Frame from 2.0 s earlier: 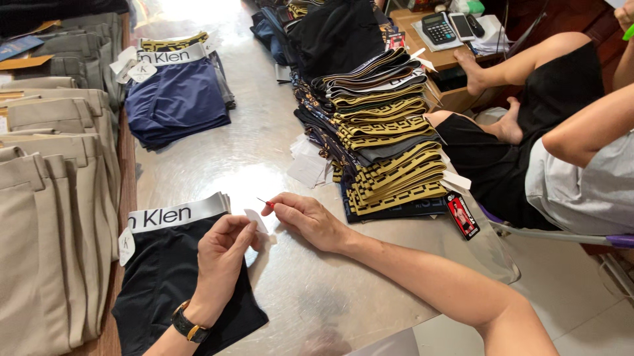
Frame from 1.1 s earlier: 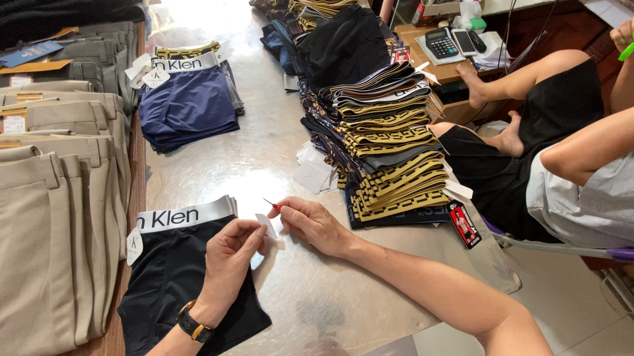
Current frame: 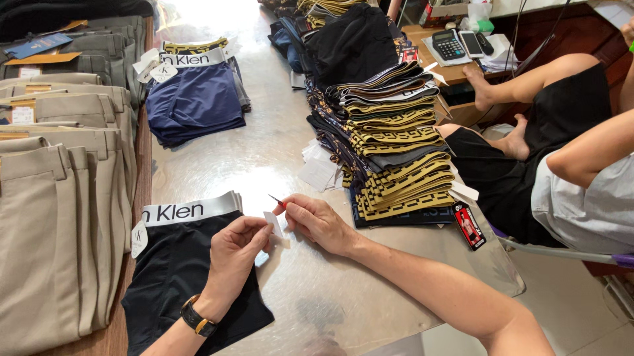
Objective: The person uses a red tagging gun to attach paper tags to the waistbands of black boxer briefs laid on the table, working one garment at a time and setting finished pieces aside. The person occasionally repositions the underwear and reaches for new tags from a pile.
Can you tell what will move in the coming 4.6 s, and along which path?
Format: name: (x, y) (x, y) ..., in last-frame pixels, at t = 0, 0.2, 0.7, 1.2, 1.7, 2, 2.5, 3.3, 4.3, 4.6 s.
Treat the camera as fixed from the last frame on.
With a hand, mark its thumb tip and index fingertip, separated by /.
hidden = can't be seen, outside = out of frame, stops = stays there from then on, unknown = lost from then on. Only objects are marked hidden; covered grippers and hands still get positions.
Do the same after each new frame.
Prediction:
red thread snips: (281, 204) (282, 204) (275, 215) (273, 223) (272, 223) (282, 215) (279, 210) (278, 206) (287, 214) (288, 217)
small white paper tag: (273, 224) (274, 225) (261, 241) (249, 237) (250, 237) (264, 221) (257, 200) (253, 195) (263, 207) (267, 211)
left hand: (269, 231)/(273, 225) (270, 232)/(274, 225) (253, 241)/(256, 235) (246, 236)/(248, 233) (246, 238)/(248, 233) (256, 224)/(260, 219) (251, 206)/(256, 201) (248, 204)/(252, 199) (259, 212)/(262, 210) (263, 215)/(265, 214)
right hand: (291, 206)/(276, 214) (291, 206)/(276, 216) (282, 219)/(268, 221) (280, 231)/(262, 229) (280, 230)/(263, 227) (292, 218)/(279, 217) (285, 212)/(275, 216) (282, 208)/(273, 211) (292, 211)/(286, 223) (292, 215)/(287, 225)

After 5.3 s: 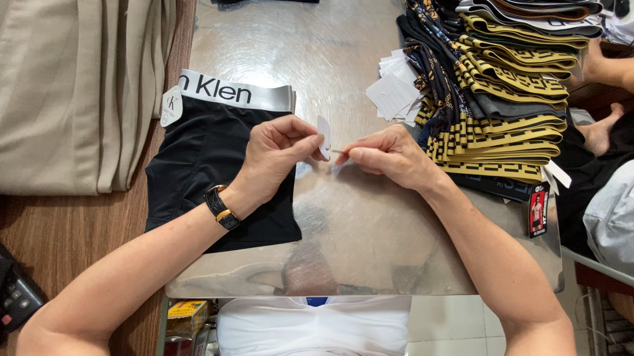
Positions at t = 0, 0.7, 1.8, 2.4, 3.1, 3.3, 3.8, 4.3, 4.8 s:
red thread snips: (344, 152) (339, 136) (340, 151) (345, 148) (351, 139) (348, 146) (346, 152) (346, 151) (351, 132)
small white paper tag: (324, 137) (319, 126) (319, 120) (321, 121) (325, 131) (325, 137) (327, 146) (328, 146) (330, 132)
left hand: (317, 140)/(320, 139) (312, 129)/(318, 129) (313, 125)/(317, 128) (316, 127)/(320, 128) (316, 131)/(318, 132) (319, 136)/(320, 137) (322, 144)/(324, 145) (322, 145)/(325, 146) (317, 133)/(321, 131)
right hand: (353, 152)/(341, 159) (347, 140)/(334, 141) (320, 154)/(329, 130) (318, 152)/(331, 130) (357, 138)/(349, 157) (353, 145)/(347, 161) (351, 149)/(346, 162) (351, 151)/(346, 163) (356, 134)/(347, 146)

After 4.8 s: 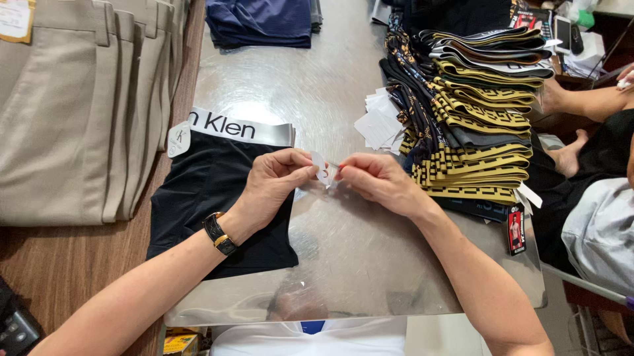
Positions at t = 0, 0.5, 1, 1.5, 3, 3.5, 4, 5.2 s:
red thread snips: (342, 168) (335, 170) (336, 170) (347, 176) hidden (374, 236) (389, 228) (389, 228)
small white paper tag: (323, 169) (321, 166) (322, 166) (320, 172) (305, 160) (275, 190) (274, 194) (275, 196)
left hand: (311, 170)/(315, 168) (312, 169)/(315, 167) (313, 169)/(317, 167) (314, 172)/(315, 174) (298, 162)/(301, 161) (273, 191)/(274, 192) (269, 196)/(264, 198) (270, 201)/(270, 194)
right hand: (347, 171)/(339, 181) (340, 170)/(331, 183) (341, 169)/(332, 183) (350, 170)/(341, 192) (334, 221)/(320, 196) (349, 235)/(367, 220) (275, 221)/(289, 188) (272, 211)/(279, 196)

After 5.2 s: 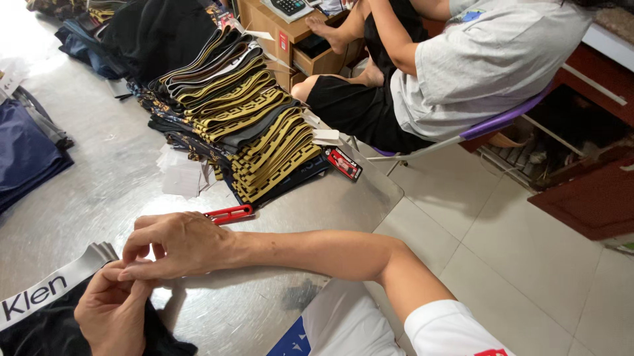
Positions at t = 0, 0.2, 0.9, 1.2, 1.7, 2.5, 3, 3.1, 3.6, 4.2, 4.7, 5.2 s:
small white paper tag: (137, 265) (131, 264) (143, 260) (167, 257) (179, 223) (126, 217) (118, 227) (118, 227) (104, 231) hidden hidden hidden
black boxer briefs with silver waistband: (59, 323) (59, 323) (59, 323) (59, 323) (59, 323) (59, 323) (59, 323) (59, 323) (59, 323) (97, 324) (21, 231) outside
left hand: (146, 272)/(140, 267) (149, 269)/(145, 263) (136, 266)/(133, 264) (146, 259)/(140, 254) (132, 222)/(134, 219) (118, 224)/(102, 232) (115, 228)/(105, 234) (116, 228)/(105, 228) (118, 228)/(111, 222) (49, 279)/(10, 268) outside outside
right hand: (126, 279)/(135, 263) (128, 275)/(135, 261) (142, 245)/(128, 236) (172, 245)/(153, 225) (184, 205)/(184, 208) (96, 204)/(106, 204) (79, 221)/(91, 219) (78, 223)/(90, 219) (59, 244)/(66, 225) (32, 254)/(24, 219) outside outside

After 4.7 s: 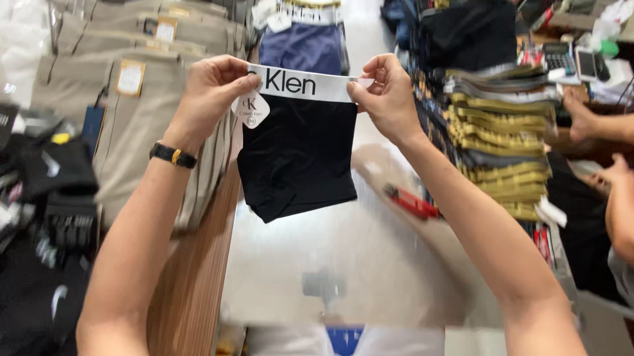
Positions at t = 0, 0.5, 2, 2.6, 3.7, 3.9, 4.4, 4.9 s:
black boxer briefs with silver waistband: (297, 140) (308, 30) (358, 80) stops
black boxer briefs with black waistband: (468, 36) (468, 36) (518, 56) (384, 166) (350, 257) (314, 276) (332, 258) (332, 258)
left hand: (282, 57)/(282, 49) outside (495, 54)/outside (340, 154)/(331, 65) (189, 252)/(191, 227) (279, 183)/(278, 176) (329, 329)/(346, 298) outside
right hand: (326, 62)/(347, 42) outside outside (449, 135)/(458, 120) (510, 232)/(518, 203) (395, 195)/(395, 192) outside outside

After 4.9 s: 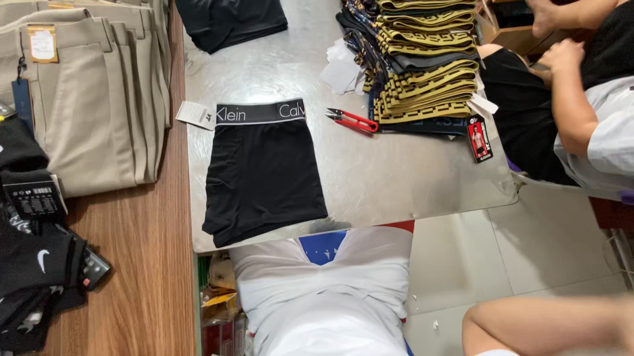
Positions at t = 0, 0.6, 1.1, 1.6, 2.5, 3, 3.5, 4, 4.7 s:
black boxer briefs with black waistband: (263, 171) (263, 171) (263, 171) (263, 171) (257, 157) (263, 136) stops
small white paper tag: hidden hidden hidden hidden (355, 59) (296, 108) (283, 135) (286, 128) (282, 122)
left hand: outside (298, 174)/(297, 166) (293, 141)/(291, 140) (294, 140)/(291, 139) (243, 95)/(228, 78) (271, 210)/(271, 181) (260, 177)/(247, 148) (276, 129)/(282, 122) (263, 130)/(270, 117)
right hand: (513, 340)/(522, 314) (327, 67)/(334, 63) (343, 83)/(345, 82) (331, 79)/(346, 58) (348, 54)/(349, 57) (307, 108)/(307, 117) (294, 128)/(289, 128) (316, 94)/(311, 115) (290, 122)/(284, 116)

